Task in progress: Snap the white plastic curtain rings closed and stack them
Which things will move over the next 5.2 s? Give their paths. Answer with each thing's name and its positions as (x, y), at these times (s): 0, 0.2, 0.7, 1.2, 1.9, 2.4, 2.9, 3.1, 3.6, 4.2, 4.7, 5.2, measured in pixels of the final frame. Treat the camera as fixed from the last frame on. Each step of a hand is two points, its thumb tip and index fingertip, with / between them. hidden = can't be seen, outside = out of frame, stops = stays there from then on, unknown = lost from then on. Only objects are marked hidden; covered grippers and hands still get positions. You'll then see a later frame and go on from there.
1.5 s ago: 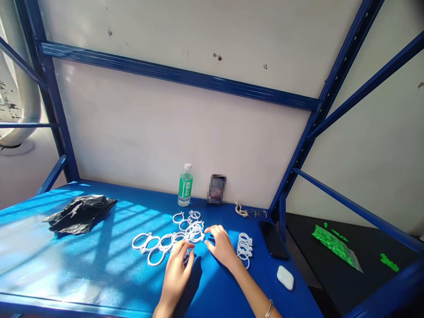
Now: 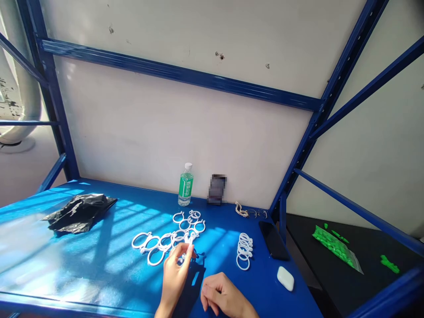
white plastic curtain ring: (187, 246) (196, 250) (191, 260) (195, 254) (186, 240) (203, 259) (206, 254) (206, 257) (205, 261) (247, 228) (245, 234) (245, 235)
white plastic curtain ring: (187, 254) (195, 257) (188, 262) (184, 262) (177, 266) (174, 268) stops
left hand: (194, 243)/(194, 254) (201, 247)/(199, 258) (189, 244)/(190, 252) (189, 241)/(189, 250) (184, 236)/(187, 242) (206, 251)/(207, 254) (210, 262)/(208, 245) (210, 262)/(208, 248) (210, 267)/(209, 251) (187, 252)/(191, 247) (185, 249)/(189, 248) (189, 250)/(193, 249)
right hand: (201, 283)/outside (196, 284)/(207, 317) (207, 248)/(205, 260) (202, 248)/(198, 255) (196, 246)/(191, 236) (209, 253)/(207, 253) (213, 253)/(212, 254) (213, 254)/(212, 257) (214, 257)/(212, 260) (248, 230)/(247, 234) (243, 229)/(236, 229) (207, 233)/(202, 233)

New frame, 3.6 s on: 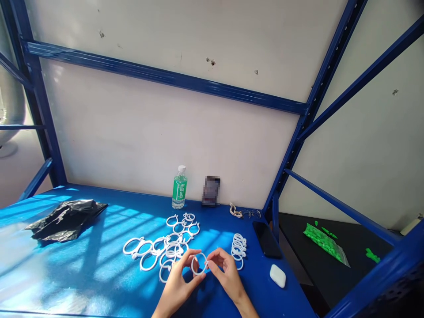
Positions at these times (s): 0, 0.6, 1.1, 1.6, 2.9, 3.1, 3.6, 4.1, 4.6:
white plastic curtain ring: (199, 263) (241, 228) (239, 234) stops
white plastic curtain ring: (167, 273) (167, 273) (167, 273) (167, 273) (167, 273) (167, 273) (167, 273) (168, 271) (177, 266)
white plastic curtain ring: (193, 229) (193, 229) (193, 229) (196, 230) (202, 273) (202, 275) (206, 274) (238, 270) (237, 270)
left hand: (204, 270)/(203, 254) (180, 256)/(185, 251) (178, 253)/(183, 252) (183, 253)/(187, 252) (208, 283)/(207, 260) (209, 283)/(208, 262) (205, 279)/(208, 262) (180, 264)/(183, 265) (179, 267)/(180, 275)
right hand: (207, 259)/(206, 262) (241, 230)/(241, 235) (237, 229)/(230, 230) (201, 236)/(197, 236) (211, 269)/(209, 273) (211, 269)/(211, 278) (214, 271)/(210, 267) (244, 265)/(243, 267) (242, 261)/(239, 261)

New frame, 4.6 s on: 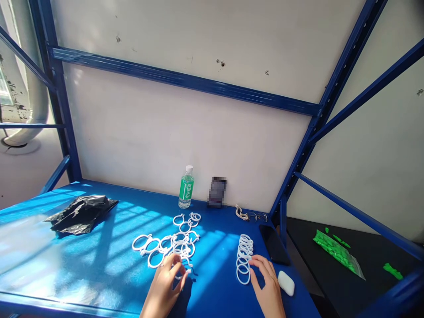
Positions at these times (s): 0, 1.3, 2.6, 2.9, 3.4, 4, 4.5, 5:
white plastic curtain ring: (183, 265) (208, 278) (243, 285) stops
white plastic curtain ring: hidden (174, 258) (185, 268) (206, 276) (207, 262) (206, 269) (208, 265) (244, 260)
left hand: (185, 266)/(185, 275) (212, 283)/(213, 266) (190, 270)/(188, 276) (215, 282)/(211, 274) (206, 270)/(210, 252) (208, 273)/(211, 257) (205, 267)/(211, 252) (178, 255)/(184, 249)
right hand: (248, 265)/(245, 265) (216, 271)/(214, 276) (245, 278)/(238, 276) (213, 279)/(211, 271) (215, 261)/(211, 261) (217, 262)/(215, 271) (218, 262)/(215, 266) (254, 258)/(252, 259)

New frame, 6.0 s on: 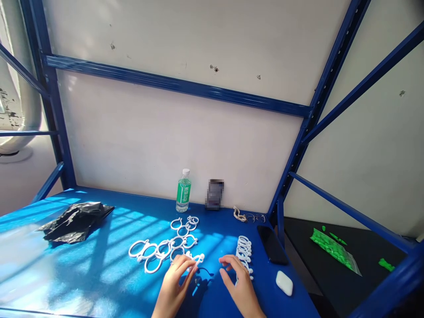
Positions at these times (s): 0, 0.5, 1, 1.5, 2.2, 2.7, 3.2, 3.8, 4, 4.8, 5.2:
white plastic curtain ring: (195, 261) (197, 266) (210, 260) (207, 267) (211, 283) (211, 285) (207, 281) (243, 266) (243, 267) hidden hidden
white plastic curtain ring: (187, 260) (184, 268) (173, 263) (169, 265) (169, 265) (169, 265) (169, 265) (169, 265) (169, 266) (206, 282) (205, 286)
left hand: (197, 266)/(199, 268) (194, 262)/(193, 274) (183, 259)/(183, 250) (210, 275)/(212, 259) (215, 289)/(218, 271) (212, 290)/(217, 271) (207, 289)/(213, 267) (171, 264)/(174, 256) (170, 267)/(174, 262) (203, 271)/(205, 283) (203, 270)/(207, 279)
right hand: (223, 268)/(218, 262) (195, 275)/(197, 268) (213, 263)/(206, 271) (208, 281)/(200, 288) (217, 272)/(211, 274) (218, 273)/(215, 278) (214, 277)/(211, 277) (251, 263)/(249, 265) (252, 264)/(248, 264) (232, 273)/(226, 261) (213, 281)/(208, 278)

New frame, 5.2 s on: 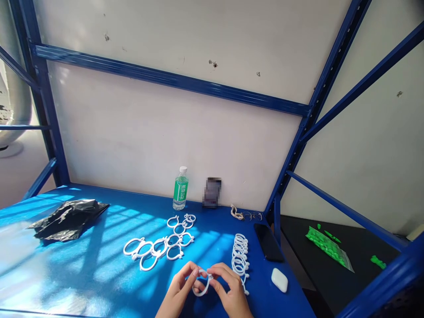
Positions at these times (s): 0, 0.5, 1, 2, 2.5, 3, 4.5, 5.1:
white plastic curtain ring: (201, 284) (203, 277) (204, 280) (239, 262) hidden hidden hidden hidden
white plastic curtain ring: (174, 253) (174, 253) (174, 253) (175, 255) (208, 282) (199, 280) (206, 283) (240, 255)
left hand: (199, 268)/(203, 276) (209, 287)/(208, 263) (212, 289)/(206, 266) (174, 261)/(179, 261) (209, 276)/(210, 281) (206, 272)/(206, 267) (215, 290)/(208, 268) (171, 259)/(174, 251)
right hand: (209, 278)/(205, 275) (213, 276)/(209, 275) (216, 274)/(211, 280) (247, 259)/(244, 259) (223, 276)/(218, 266) (209, 272)/(205, 272) (218, 275)/(212, 277) (246, 253)/(244, 253)

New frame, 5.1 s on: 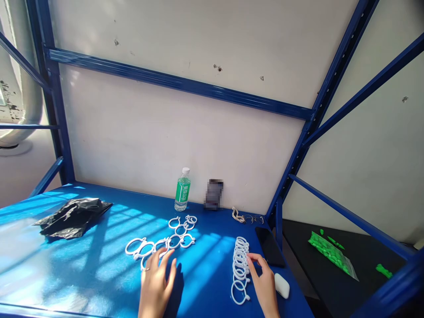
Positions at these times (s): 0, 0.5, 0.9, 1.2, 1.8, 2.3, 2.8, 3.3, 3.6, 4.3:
white plastic curtain ring: (148, 261) (149, 263) (159, 256) (184, 270) (200, 287) (204, 285) (203, 288) (206, 290) (216, 268) (239, 254)
white plastic curtain ring: (161, 246) (161, 246) (161, 253) (160, 257) stops
white plastic curtain ring: hidden (161, 250) (162, 256) (166, 268) (166, 268) (166, 268) (166, 268) (166, 268) (166, 268) (170, 268)
left hand: (172, 260)/(175, 253) (150, 264)/(152, 263) (157, 267)/(158, 271) (184, 268)/(184, 279) (201, 272)/(201, 280) (212, 299)/(209, 269) (210, 302)/(210, 273) (212, 302)/(211, 275) (201, 285)/(200, 259) (173, 272)/(172, 277)
right hand: (247, 257)/(245, 257) (247, 258)/(245, 260) (249, 258)/(246, 259) (242, 260)/(238, 260) (207, 279)/(202, 276) (214, 281)/(209, 279) (216, 283)/(209, 285) (216, 283)/(211, 286) (225, 266)/(221, 266) (248, 252)/(245, 253)

